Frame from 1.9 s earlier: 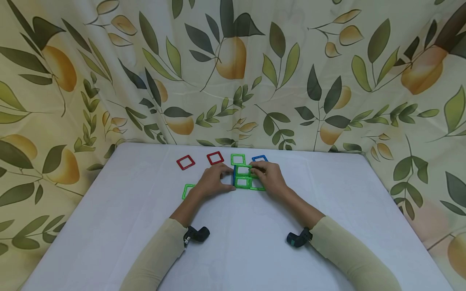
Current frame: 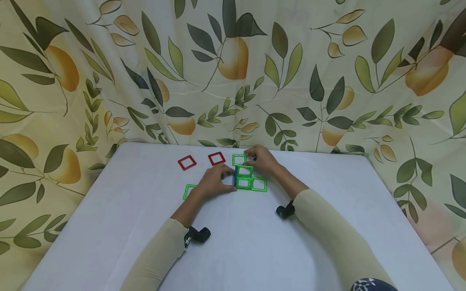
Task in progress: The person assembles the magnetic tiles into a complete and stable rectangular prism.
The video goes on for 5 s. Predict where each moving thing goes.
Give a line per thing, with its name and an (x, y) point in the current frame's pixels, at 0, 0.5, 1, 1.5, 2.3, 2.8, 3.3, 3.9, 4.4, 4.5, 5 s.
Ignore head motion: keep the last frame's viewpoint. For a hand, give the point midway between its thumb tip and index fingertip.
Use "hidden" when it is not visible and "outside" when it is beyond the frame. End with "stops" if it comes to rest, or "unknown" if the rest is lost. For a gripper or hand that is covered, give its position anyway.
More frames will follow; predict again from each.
green square magnetic tile: (240, 160) (240, 160) (245, 156) (245, 155) (256, 158) (261, 162) (268, 166) (269, 174) (266, 182) (265, 183) (262, 183)
right hand: (252, 159) (251, 159) (257, 156) (259, 154) (271, 157) (276, 161) (283, 166) (285, 174) (281, 181) (280, 182) (278, 184)

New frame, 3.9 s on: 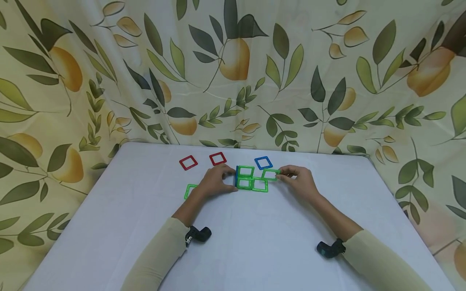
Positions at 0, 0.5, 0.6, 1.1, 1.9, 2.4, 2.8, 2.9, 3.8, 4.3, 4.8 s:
green square magnetic tile: (270, 175) (267, 183) (266, 183) (263, 184) (262, 183) (263, 186) (255, 192) (252, 196) (235, 192) stops
left hand: (245, 180) (245, 180) (245, 180) (245, 181) (245, 180) (244, 183) (244, 178) (245, 177) (246, 172) stops
right hand: (286, 175) (282, 182) (281, 182) (278, 185) (277, 186) (273, 191) (265, 198) (262, 200) (275, 167) (273, 160) (270, 162)

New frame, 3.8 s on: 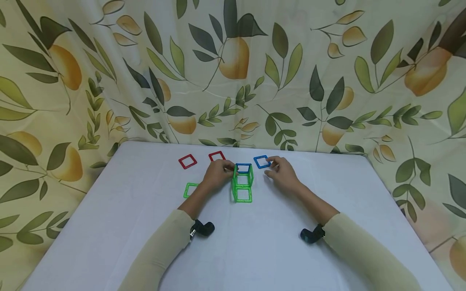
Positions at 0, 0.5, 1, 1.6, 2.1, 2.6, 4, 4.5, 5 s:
blue square magnetic tile: (262, 162) (261, 160) (262, 162) (266, 164) (266, 170) (261, 185) (252, 191) stops
right hand: (274, 166) (272, 160) (269, 161) (275, 164) (277, 176) (270, 193) (260, 199) (269, 177) (263, 168)

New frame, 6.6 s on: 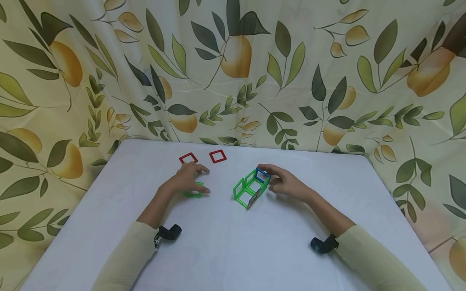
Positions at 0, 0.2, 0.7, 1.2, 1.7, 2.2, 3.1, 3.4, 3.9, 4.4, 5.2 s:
green square magnetic tile: (239, 188) (239, 189) (241, 188) (242, 188) (240, 181) (238, 178) (235, 176) stops
blue square magnetic tile: (254, 199) (254, 199) (252, 202) (251, 203) (243, 196) (240, 193) (237, 191) stops
green square magnetic tile: (194, 190) (194, 190) (195, 190) (197, 190) (203, 183) (212, 177) (222, 180) (224, 181) stops
left hand: (217, 182) (214, 188) (209, 192) (210, 191) (216, 184) (222, 176) (231, 178) (233, 179) (236, 182) (224, 173) (202, 159)

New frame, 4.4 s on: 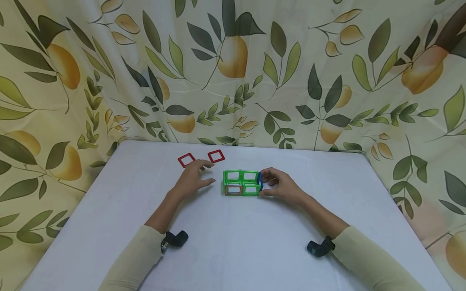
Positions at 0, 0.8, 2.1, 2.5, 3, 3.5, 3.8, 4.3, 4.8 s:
red square magnetic tile: (187, 160) (187, 160) (189, 160) (191, 160) (202, 160) (213, 165) (217, 166) (221, 169) (221, 168)
left hand: (222, 173) (200, 159) (197, 160) (199, 160) (210, 160) (221, 164) (225, 166) (229, 168) (229, 168)

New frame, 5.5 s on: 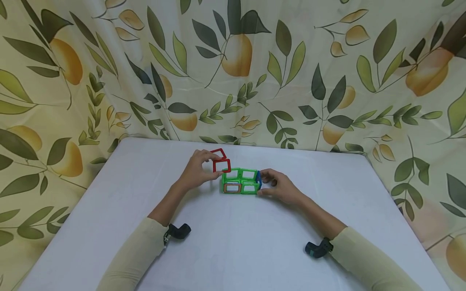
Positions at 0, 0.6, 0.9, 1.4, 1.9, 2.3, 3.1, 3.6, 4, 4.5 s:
red square magnetic tile: (222, 166) (229, 171) (232, 173) stops
left hand: (230, 166) (237, 170) (240, 172) (241, 174) (240, 174) (240, 174) (220, 151) (218, 152) (220, 153) (223, 153)

